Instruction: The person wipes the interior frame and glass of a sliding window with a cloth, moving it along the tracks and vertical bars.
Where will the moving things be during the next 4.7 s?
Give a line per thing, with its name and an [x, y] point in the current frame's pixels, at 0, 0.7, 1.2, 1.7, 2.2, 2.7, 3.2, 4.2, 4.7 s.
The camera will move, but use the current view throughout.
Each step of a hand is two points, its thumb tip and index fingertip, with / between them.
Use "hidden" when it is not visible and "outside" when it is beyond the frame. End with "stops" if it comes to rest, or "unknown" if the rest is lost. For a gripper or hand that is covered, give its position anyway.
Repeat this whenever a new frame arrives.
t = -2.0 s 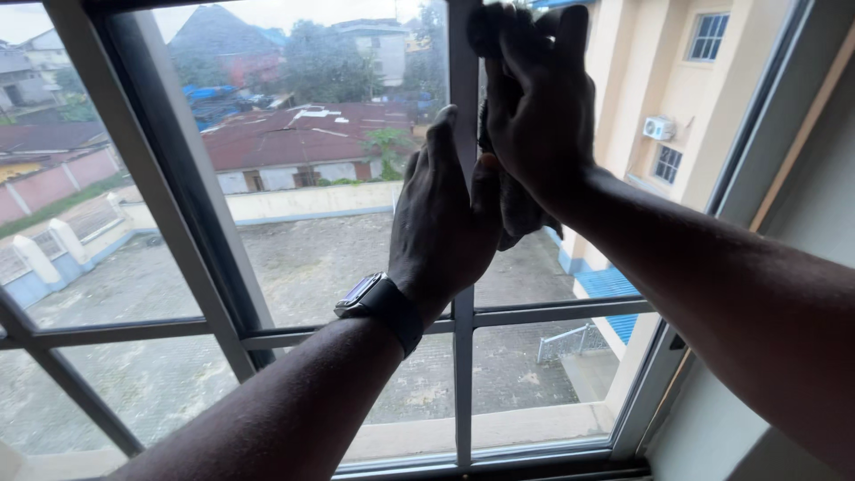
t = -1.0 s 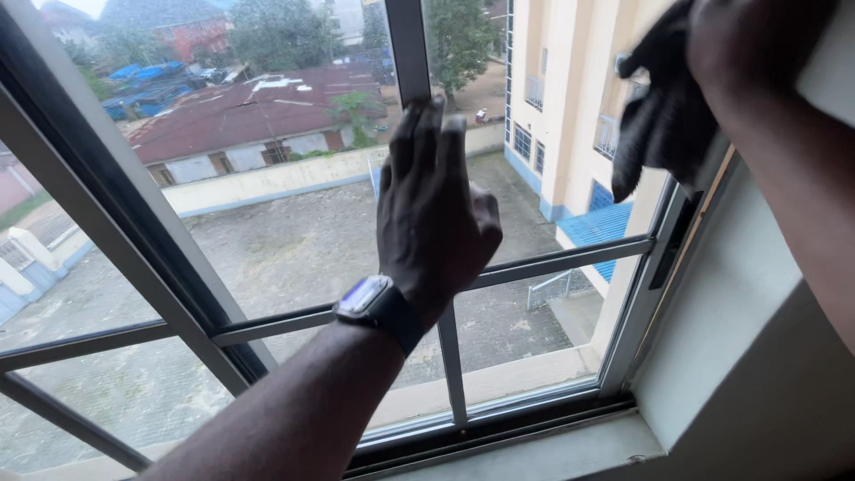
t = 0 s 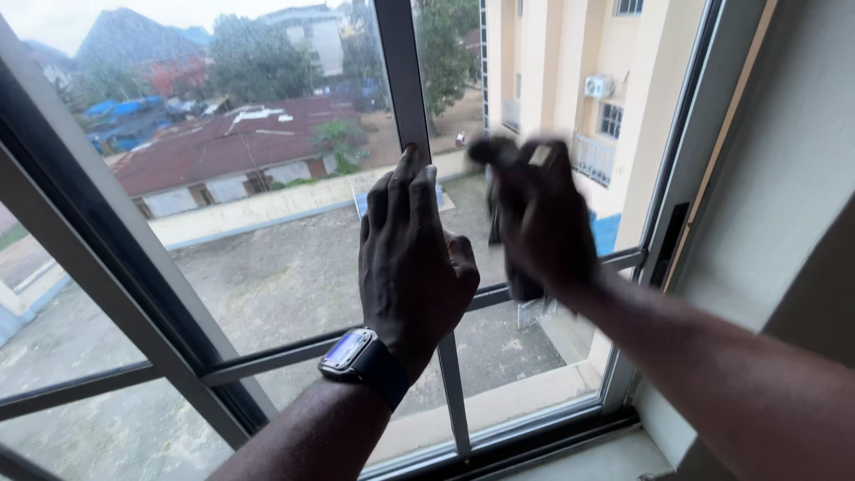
dark grey cloth: [508, 200] [513, 324] [507, 296] [442, 295] [606, 266] [419, 468] [368, 471] outside outside
left hand: [446, 241]/[426, 165] [410, 214]/[382, 181] [403, 210]/[395, 204] [406, 214]/[401, 211] [369, 369]/[374, 380] [395, 456]/[394, 461] [247, 447]/[314, 448] outside outside
right hand: [497, 184]/[493, 154] [509, 278]/[495, 263] [515, 277]/[512, 257] [465, 288]/[456, 275] [543, 254]/[546, 239] [416, 392]/[418, 402] [441, 387]/[409, 397] [452, 408]/[441, 425] [411, 442]/[426, 455]

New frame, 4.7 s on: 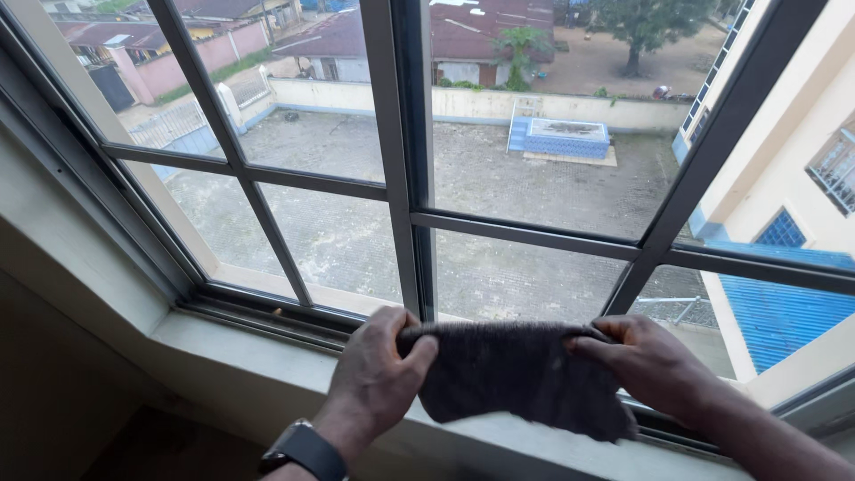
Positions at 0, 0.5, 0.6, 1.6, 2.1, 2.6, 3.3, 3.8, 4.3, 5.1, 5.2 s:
dark grey cloth: [521, 374] [492, 316] [489, 309] [393, 166] [405, 229] [389, 147] [372, 94] [415, 91] [411, 94] [392, 127] [395, 139]
left hand: [439, 348]/[423, 353] [457, 269]/[438, 262] [452, 261]/[427, 250] [374, 143]/[369, 123] [329, 87]/[376, 104] [311, 91]/[391, 111] [357, 36]/[323, 40] [426, 98]/[388, 60] [411, 91]/[364, 53] [390, 126]/[371, 109] [390, 137]/[376, 120]
right hand: [568, 346]/[573, 364] [514, 275]/[496, 285] [514, 272]/[493, 278] [380, 155]/[392, 151] [395, 178]/[411, 181] [378, 118]/[399, 125] [536, 110]/[519, 87] [619, 133]/[632, 72] [599, 154]/[576, 105] [492, 253]/[461, 237] [504, 252]/[469, 233]

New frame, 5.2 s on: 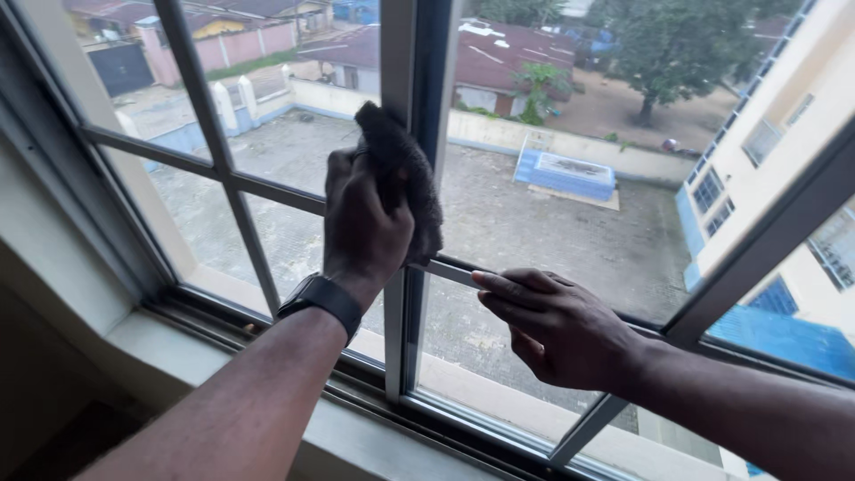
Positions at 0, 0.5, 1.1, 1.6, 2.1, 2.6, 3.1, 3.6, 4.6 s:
dark grey cloth: [407, 176] [414, 196] [418, 193] [425, 205] [423, 255] [412, 259] [417, 231] [421, 173] [421, 129]
left hand: [403, 175]/[388, 153] [404, 186]/[399, 175] [418, 173]/[400, 168] [420, 186]/[398, 183] [418, 231]/[406, 221] [399, 252]/[405, 244] [394, 226]/[400, 212] [398, 195]/[399, 182] [389, 133]/[397, 117]
right hand: [516, 321]/[478, 294] [506, 338]/[485, 306] [497, 325]/[490, 308] [497, 327]/[492, 317] [496, 327]/[493, 324] [499, 329]/[498, 326] [493, 326]/[494, 323] [490, 323]/[491, 321] [489, 333]/[494, 332]

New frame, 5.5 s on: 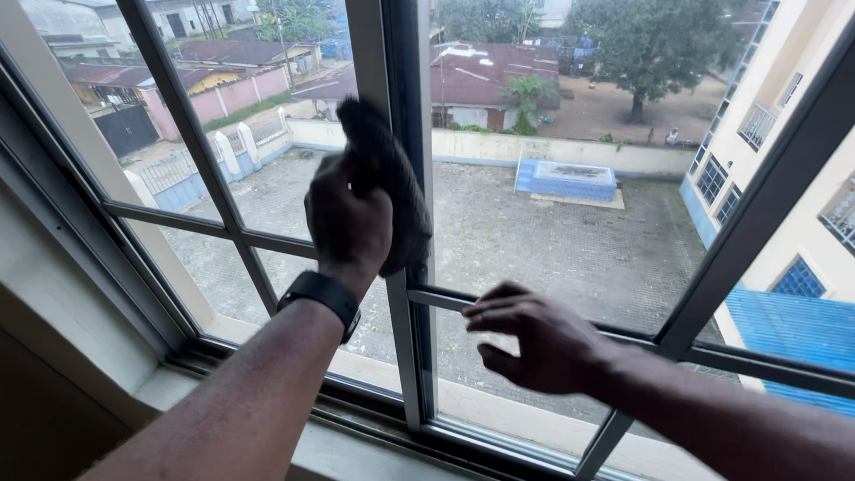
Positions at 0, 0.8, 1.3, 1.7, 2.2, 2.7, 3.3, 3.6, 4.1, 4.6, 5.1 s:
dark grey cloth: [393, 180] [381, 138] [382, 92] [377, 121] [384, 109] [375, 99] outside outside outside outside outside
left hand: [361, 177]/[372, 156] [343, 141]/[359, 113] [343, 99]/[362, 73] [342, 115]/[364, 84] [341, 93]/[356, 67] [339, 64]/[346, 55] outside outside outside outside outside
right hand: [479, 351]/[470, 337] [451, 129]/[421, 106] [452, 144]/[413, 106] [453, 144]/[409, 106] [458, 144]/[423, 115] [456, 147]/[427, 126] [452, 85]/[420, 34] outside outside outside outside

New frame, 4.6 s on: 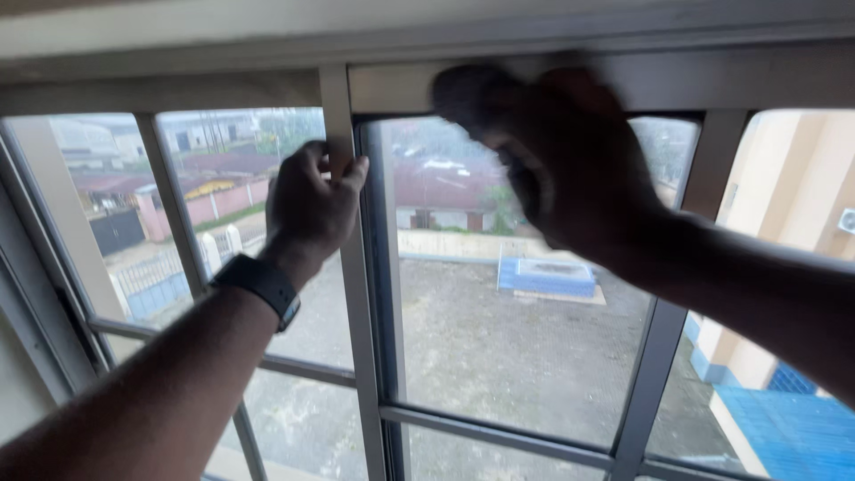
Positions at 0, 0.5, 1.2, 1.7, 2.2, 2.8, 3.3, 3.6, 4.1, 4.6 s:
dark grey cloth: [484, 110] [355, 120] [367, 115] [617, 111] [576, 136] outside outside outside outside [736, 108]
left hand: [362, 162]/[351, 159] [362, 161]/[339, 148] [371, 160]/[355, 154] [371, 168]/[340, 163] [564, 141]/[553, 86] [673, 165]/[738, 96] [750, 171]/[825, 76] [789, 162]/[834, 63] [831, 177]/outside [660, 200]/[686, 109]
right hand: [507, 159]/[493, 134] [358, 155]/[317, 93] [402, 141]/[344, 114] [643, 155]/[638, 102] [567, 145]/[540, 103] outside outside outside outside [783, 146]/[784, 90]

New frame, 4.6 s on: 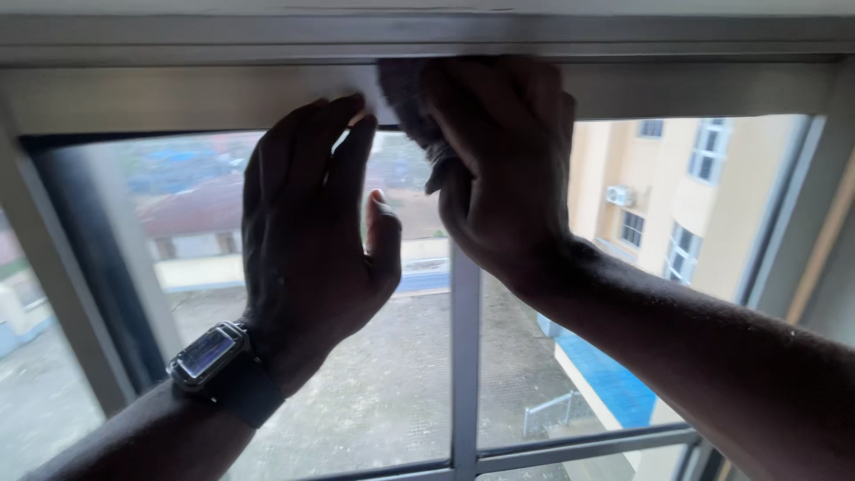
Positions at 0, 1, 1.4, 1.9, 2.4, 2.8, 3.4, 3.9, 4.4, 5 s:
dark grey cloth: [414, 107] [109, 233] [125, 333] [54, 411] [35, 297] [108, 317] [117, 402] [143, 422] [163, 476] outside
left hand: [374, 203]/[361, 111] outside outside/[41, 337] [28, 364]/[93, 343] [23, 292]/[63, 276] [61, 275]/[79, 259] [121, 410]/[99, 391] [127, 416]/[131, 389] [158, 472]/[147, 449] [238, 469]/[222, 452]
right hand: [462, 139]/[439, 88] [77, 306]/outside [44, 410]/outside [39, 451]/[11, 394] outside/[160, 480] outside outside outside outside outside

